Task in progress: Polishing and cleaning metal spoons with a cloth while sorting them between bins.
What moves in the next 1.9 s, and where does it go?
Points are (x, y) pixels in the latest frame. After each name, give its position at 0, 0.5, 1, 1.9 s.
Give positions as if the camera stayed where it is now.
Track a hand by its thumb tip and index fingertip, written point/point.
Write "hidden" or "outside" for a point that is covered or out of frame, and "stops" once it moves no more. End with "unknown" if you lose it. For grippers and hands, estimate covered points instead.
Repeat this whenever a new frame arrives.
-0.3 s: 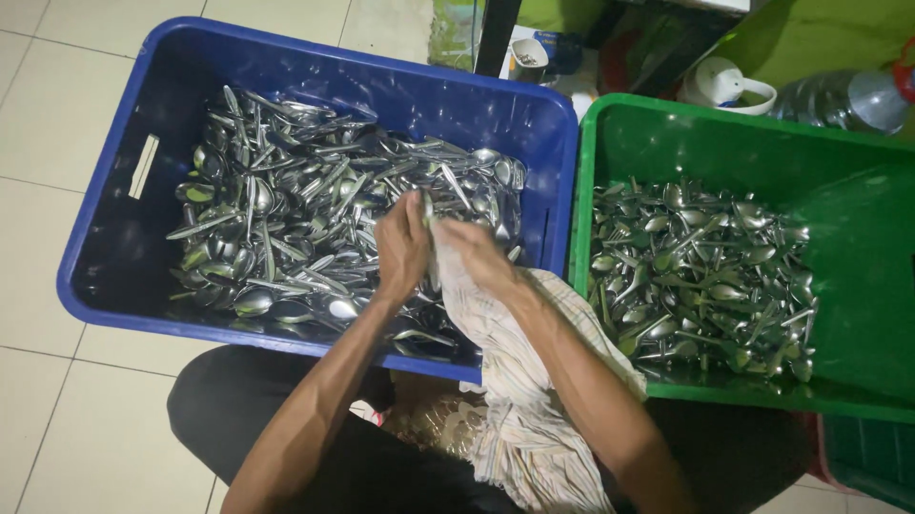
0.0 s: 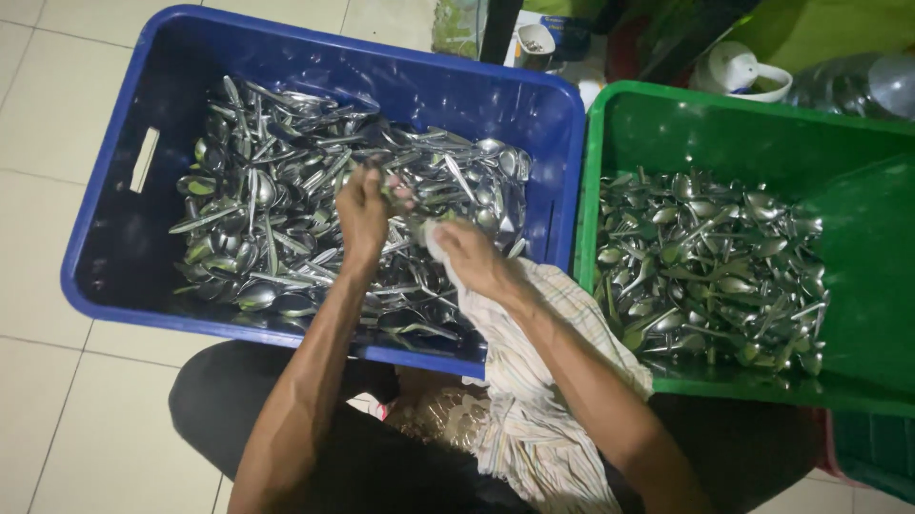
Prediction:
white striped cloth: (540, 374) (549, 372) (541, 358) (518, 380)
left hand: (367, 168)/(383, 170) (520, 155)/(528, 134) (460, 189)/(457, 184) (412, 241)/(424, 254)
right hand: (440, 249)/(440, 252) (428, 276)/(431, 270) (424, 272)/(422, 283) (441, 200)/(442, 200)

